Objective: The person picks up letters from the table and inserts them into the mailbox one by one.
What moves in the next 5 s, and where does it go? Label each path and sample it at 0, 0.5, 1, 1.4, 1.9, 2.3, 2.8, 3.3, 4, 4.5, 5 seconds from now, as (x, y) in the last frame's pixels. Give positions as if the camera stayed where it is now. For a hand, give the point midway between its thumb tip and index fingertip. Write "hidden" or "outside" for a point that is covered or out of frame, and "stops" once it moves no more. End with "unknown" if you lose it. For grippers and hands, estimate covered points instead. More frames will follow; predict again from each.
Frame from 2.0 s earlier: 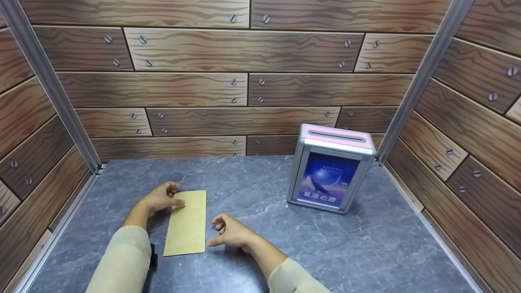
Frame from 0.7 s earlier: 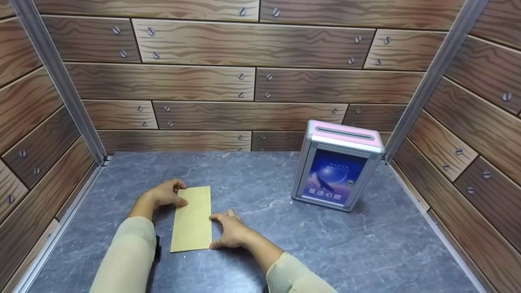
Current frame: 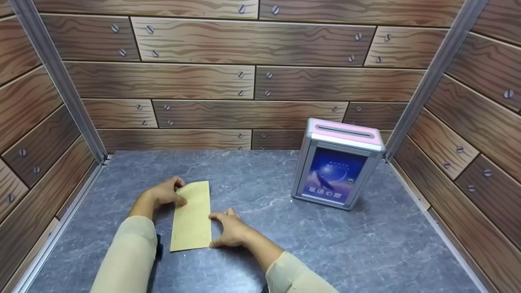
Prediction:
brown paper envelope: (192, 216) (191, 215) (191, 215) (191, 214) (189, 211) (193, 207) (198, 203) (210, 193) (240, 199) (260, 208) (279, 211)
left hand: (196, 198) (192, 194) (192, 194) (190, 190) (187, 182) (190, 177) (192, 170) (202, 162) (232, 168) (254, 173) (273, 175)
right hand: (219, 233) (219, 233) (219, 234) (220, 232) (223, 242) (224, 245) (228, 243) (240, 237) (269, 241) (286, 220) (311, 191)

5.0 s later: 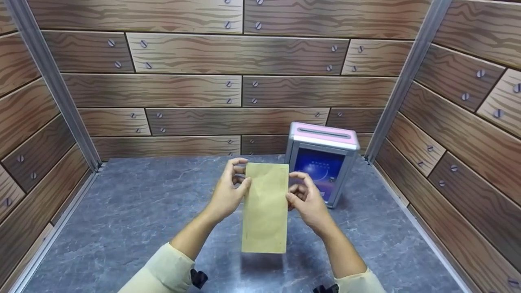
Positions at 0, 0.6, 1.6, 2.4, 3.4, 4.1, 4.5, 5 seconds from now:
brown paper envelope: (265, 208) (280, 204) (296, 191) (316, 159) (337, 112) (329, 122) (328, 129) (326, 130)
left hand: (258, 174) (268, 176) (284, 168) (304, 142) (322, 99) (318, 109) (317, 114) (318, 115)
right hand: (294, 188) (308, 184) (324, 174) (347, 152) (369, 110) (358, 117) (359, 118) (354, 120)

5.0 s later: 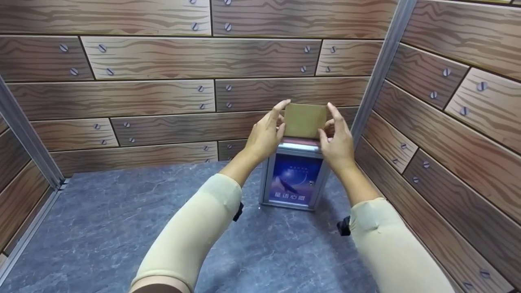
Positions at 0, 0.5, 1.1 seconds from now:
left hand: (293, 119) (294, 127) (292, 135)
right hand: (330, 123) (328, 130) (325, 139)

